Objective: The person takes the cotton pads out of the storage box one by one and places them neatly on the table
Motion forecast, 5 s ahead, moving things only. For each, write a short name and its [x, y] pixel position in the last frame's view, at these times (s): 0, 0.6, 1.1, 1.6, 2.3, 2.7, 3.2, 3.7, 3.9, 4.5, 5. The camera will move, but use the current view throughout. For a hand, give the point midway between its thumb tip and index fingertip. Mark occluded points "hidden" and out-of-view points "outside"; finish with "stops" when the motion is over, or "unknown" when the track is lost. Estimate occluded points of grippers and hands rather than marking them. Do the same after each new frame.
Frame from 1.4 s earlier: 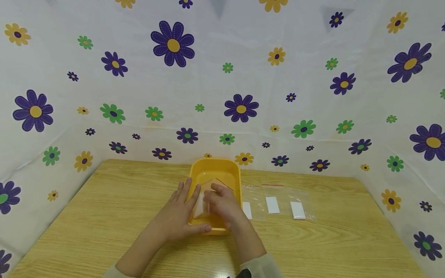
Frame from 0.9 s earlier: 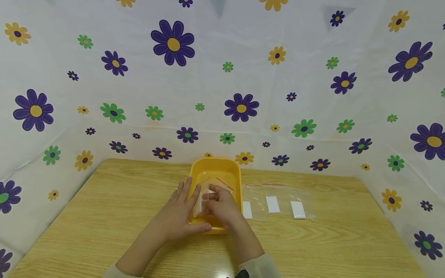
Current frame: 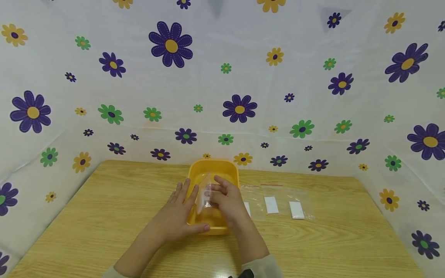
white cotton pad in clear zip bag: [205, 195] [208, 193] [214, 191] [221, 189] [224, 191] [238, 195] [256, 191] [268, 187] [272, 187] [282, 187] [288, 186]
right hand: [205, 182] [211, 178] [216, 178] [223, 176] [226, 179] [238, 182] [254, 179] [267, 177] [272, 176] [281, 176] [286, 177]

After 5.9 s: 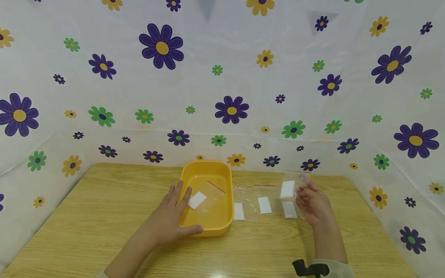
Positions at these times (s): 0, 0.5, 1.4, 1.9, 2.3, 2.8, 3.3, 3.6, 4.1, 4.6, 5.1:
white cotton pad in clear zip bag: [289, 188] [294, 190] [304, 194] [309, 197] [312, 201] [314, 205] stops
right hand: [287, 179] [292, 182] [302, 184] [306, 188] [309, 190] [310, 195] [309, 190] [313, 193] [315, 191] [304, 184] [285, 176]

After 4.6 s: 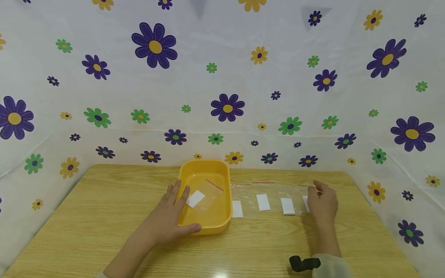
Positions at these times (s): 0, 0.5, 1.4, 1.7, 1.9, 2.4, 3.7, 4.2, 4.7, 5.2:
right hand: [302, 181] [283, 173] [225, 177] [212, 180] [205, 182] [207, 189] [198, 185] [199, 183] [198, 184] [195, 186]

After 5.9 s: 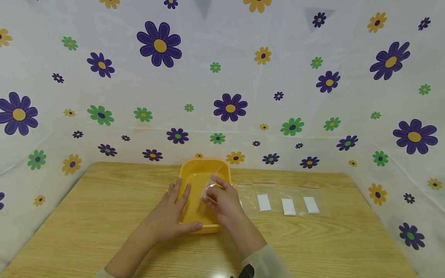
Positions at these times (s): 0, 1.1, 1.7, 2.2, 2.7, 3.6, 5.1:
white cotton pad in clear zip bag: [210, 187] [229, 188] [242, 188] [255, 185] [268, 184] [288, 185] [323, 191]
right hand: [203, 180] [225, 180] [239, 179] [250, 176] [263, 173] [281, 173] [317, 177]

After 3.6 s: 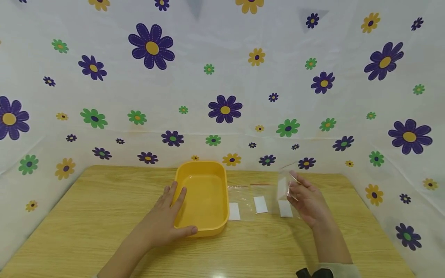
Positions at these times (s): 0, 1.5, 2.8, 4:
white cotton pad in clear zip bag: [284, 187] [319, 192] [334, 203] [334, 205]
right hand: [277, 175] [313, 178] [326, 191] [336, 198]

